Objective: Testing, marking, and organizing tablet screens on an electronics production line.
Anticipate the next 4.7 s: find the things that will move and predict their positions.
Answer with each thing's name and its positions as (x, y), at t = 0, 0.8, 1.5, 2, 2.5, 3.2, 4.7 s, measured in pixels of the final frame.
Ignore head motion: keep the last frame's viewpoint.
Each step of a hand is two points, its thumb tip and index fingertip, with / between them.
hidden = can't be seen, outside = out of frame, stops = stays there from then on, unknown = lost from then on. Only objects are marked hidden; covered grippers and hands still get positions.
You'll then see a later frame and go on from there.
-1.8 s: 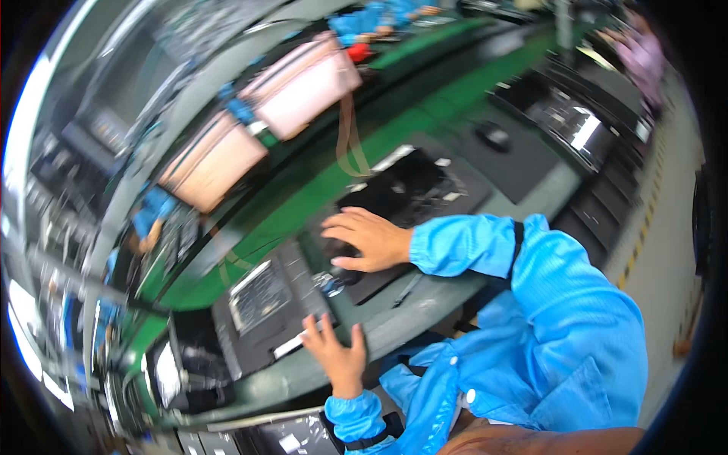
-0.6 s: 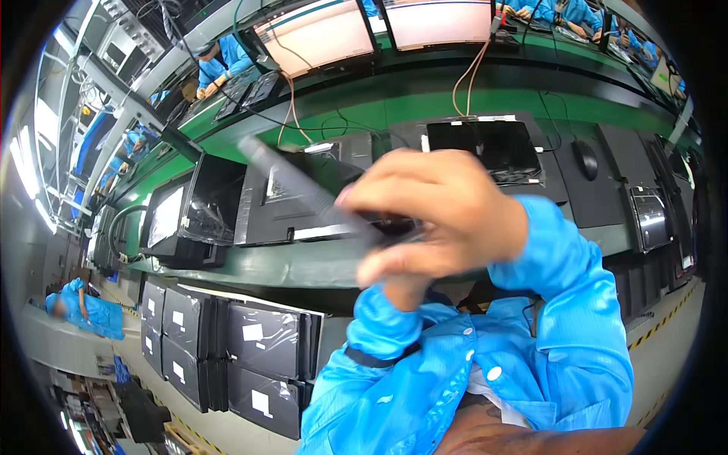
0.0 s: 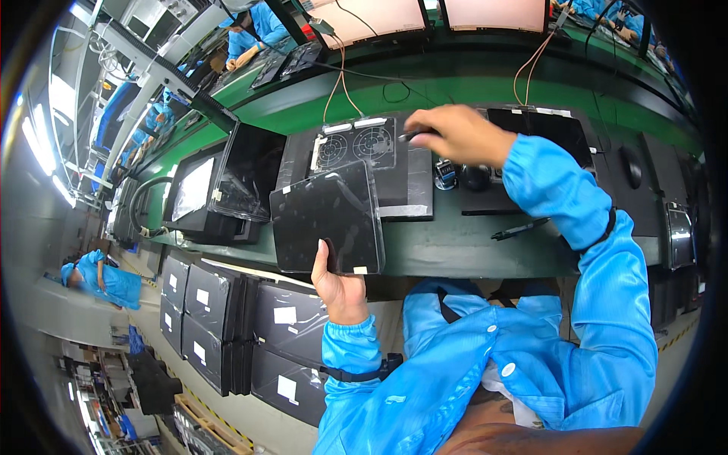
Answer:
black tablet with protective film: (326, 220) (350, 210) (350, 158) (357, 160) stops
black marker pen: (519, 230) (519, 230) (519, 230) (519, 230) (519, 230) (497, 243) (450, 271)
black test cable with plug: (409, 134) (414, 206) (414, 143) (419, 141) (422, 152) hidden hidden
left hand: (318, 242)/(323, 228) (336, 234)/(342, 219) (349, 163)/(373, 154) (355, 187)/(363, 201) (358, 194)/(311, 169) (385, 263)/(363, 245) (372, 340)/(353, 317)
right hand: (417, 145)/(415, 134) (418, 215)/(416, 201) (407, 189)/(408, 151) (414, 196)/(411, 153) (487, 195)/(491, 176) (476, 251)/(479, 243) (470, 262)/(470, 246)

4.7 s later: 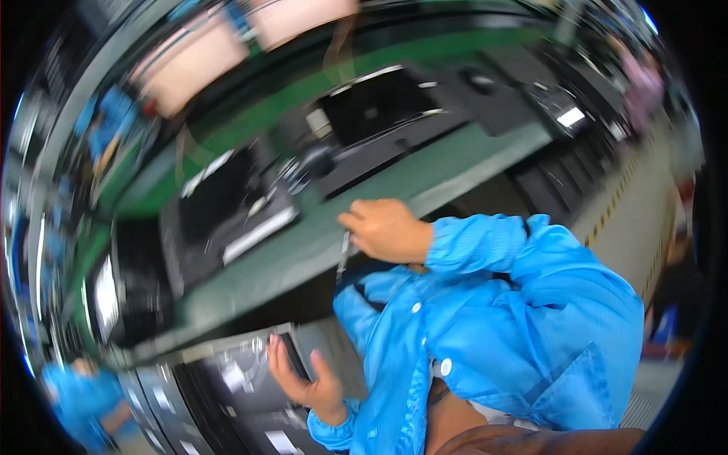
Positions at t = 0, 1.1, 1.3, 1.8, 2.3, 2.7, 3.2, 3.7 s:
black tablet with protective film: (560, 109) (559, 106) (568, 112) (444, 115) (284, 319) (340, 274) (481, 126) (545, 106)
black foam tray: (537, 89) (540, 80) (544, 84) (268, 168) (267, 426) (244, 399) stops
black marker pen: (344, 256) (334, 222) stops
left hand: (309, 354)/(277, 342) (353, 231)/(350, 213) (430, 237)/(423, 214) (420, 208)/(411, 185) (292, 425)/(289, 406) (275, 409)/(285, 373) (453, 373)/(466, 325) (514, 259)/(519, 252)
right hand: (357, 238)/(347, 224) (565, 115)/(559, 122) (584, 134)/(578, 128) (485, 146)/(467, 141) (320, 272)/(312, 276) (397, 230)/(380, 232) (531, 141)/(515, 135) (567, 111)/(568, 117)

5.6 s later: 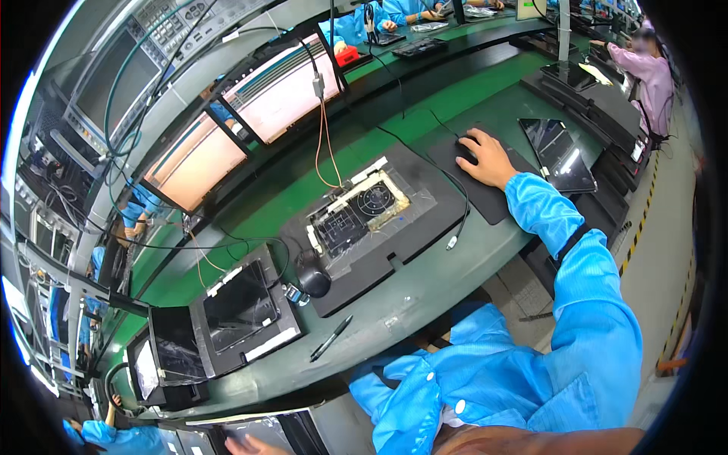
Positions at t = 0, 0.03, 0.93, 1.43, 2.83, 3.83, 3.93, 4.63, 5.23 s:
black tablet with protective film: (557, 155) (557, 155) (558, 178) (309, 299) (384, 376) (367, 210) stops
black marker pen: (331, 339) (331, 339) (331, 339) (331, 339) (331, 339) (331, 339) (331, 339) (337, 332) (267, 436)
black test cable with plug: (453, 241) (453, 241) (453, 241) (449, 248) (402, 335) (420, 171) stops
left hand: (241, 436)/(228, 442) (248, 428)/(232, 430) (483, 270)/(493, 260) (291, 332)/(297, 314) (359, 398)/(358, 374) (360, 269)/(313, 229) (362, 270)/(316, 231) (308, 315)/(287, 300) (310, 453)/outside
right hand: (460, 160)/(462, 137) (460, 161)/(461, 138) (585, 214)/(577, 200) (453, 250)/(448, 239) (418, 330)/(407, 332) (411, 183)/(409, 188) (415, 195)/(419, 184) (373, 316)/(357, 311) (269, 451)/(268, 447)

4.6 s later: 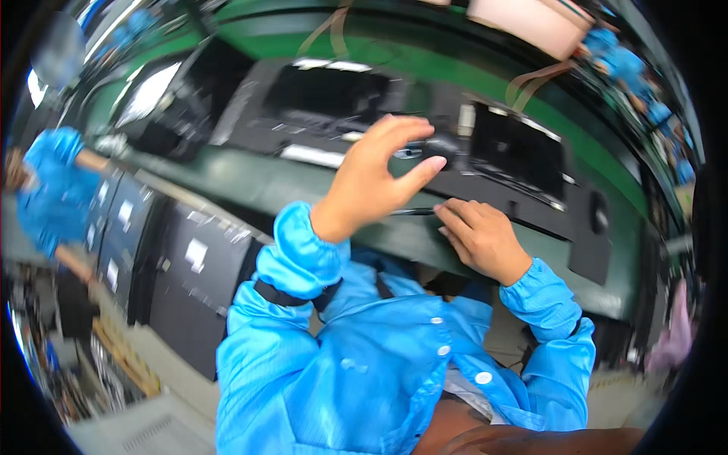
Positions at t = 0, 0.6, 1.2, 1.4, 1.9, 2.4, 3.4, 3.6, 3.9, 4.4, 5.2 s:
black tablet with protective film: hidden hidden hidden hidden hidden hidden (658, 195) (657, 192) (650, 202) (635, 223) hidden
black tablet with protective film: hidden hidden hidden hidden hidden hidden (645, 177) (642, 171) (639, 207) (621, 280) hidden
black foam tray: hidden hidden hidden hidden hidden (667, 225) (650, 184) (648, 182) (648, 184) (626, 253) hidden
black marker pen: (415, 212) (214, 249) (259, 248) (403, 224) (461, 217) stops
black test cable with plug: hidden hidden hidden hidden (452, 116) hidden hidden hidden hidden hidden (387, 103)
left hand: (425, 174)/(421, 140) (244, 296)/(207, 278) (241, 296)/(207, 280) (245, 298)/(234, 281) outside (450, 215)/(441, 220) (445, 235)/(441, 238) (449, 234)/(449, 236) (444, 231)/(438, 233) (462, 234)/(452, 240) (354, 151)/(330, 107)
right hand: (454, 231)/(449, 212) (207, 266)/(208, 259) (245, 254)/(241, 240) (408, 224)/(412, 208) (470, 228)/(481, 213) (465, 222)/(469, 222) (623, 189)/(633, 186) (629, 182)/(633, 180) (658, 221)/(660, 212) (618, 314)/(622, 301) (393, 114)/(397, 106)

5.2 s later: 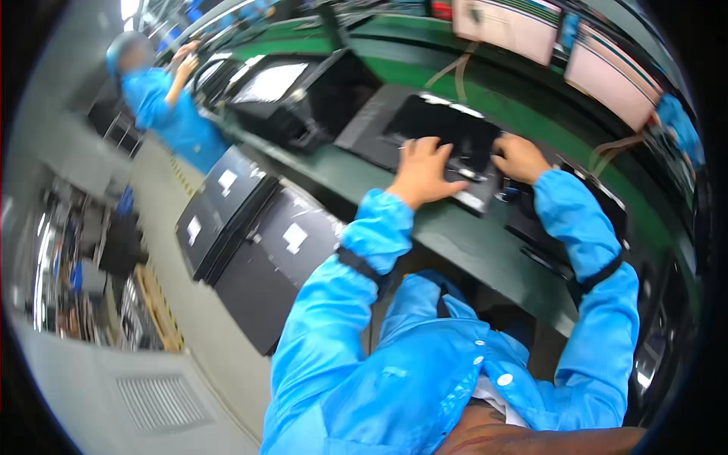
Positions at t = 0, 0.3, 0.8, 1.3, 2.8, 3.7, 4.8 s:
black tablet with protective film: (441, 134) (446, 128) (242, 297) (249, 291) stops
black tablet with protective film: hidden hidden (674, 300) (674, 300) (471, 211) (412, 191) (428, 257)
black test cable with plug: (497, 151) hidden hidden hidden hidden hidden (507, 231)
left hand: (460, 186)/(446, 143) (429, 145)/(440, 133) (217, 294)/(226, 295) (218, 281)/(218, 283) (440, 215)/(443, 198) (379, 203)/(385, 192) (392, 273)/(391, 257)
right hand: (496, 162)/(500, 155) (511, 131)/(518, 100) (519, 192)/(533, 176) (579, 231)/(590, 213) (539, 183)/(551, 172) (528, 175)/(538, 158) (511, 236)/(500, 228)

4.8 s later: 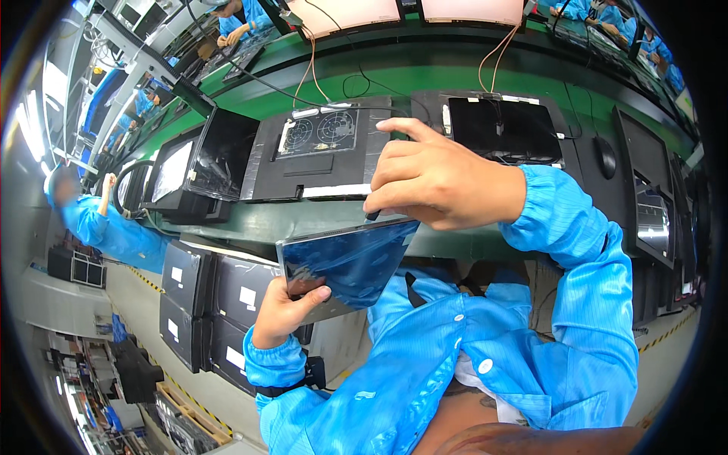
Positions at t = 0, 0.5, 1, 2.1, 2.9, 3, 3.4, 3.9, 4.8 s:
black tablet with protective film: (347, 264) (351, 271) (329, 225) (330, 141) (322, 142) stops
black foam tray: (646, 188) (646, 188) (646, 188) (646, 188) (646, 188) (646, 188) (646, 188) (646, 188) (661, 185)
black marker pen: hidden hidden hidden (467, 205) (303, 297) (272, 325) (266, 352) (382, 273) (653, 251)
black test cable with plug: (374, 213) (369, 230) (379, 181) (381, 134) stops
left hand: (326, 293)/(322, 278) (330, 294)/(326, 281) (315, 242)/(314, 224) (312, 170)/(272, 148) (290, 379)/(254, 376) (292, 376)/(260, 378) (294, 373)/(263, 380) (305, 384)/(293, 365) (517, 256)/(523, 244)
right hand: (400, 209)/(374, 211) (399, 218)/(372, 225) (374, 206)/(374, 196) (483, 201)/(491, 189) (280, 326)/(277, 320) (254, 350)/(256, 348) (252, 370)/(254, 366) (362, 288)/(349, 274) (647, 238)/(657, 236)

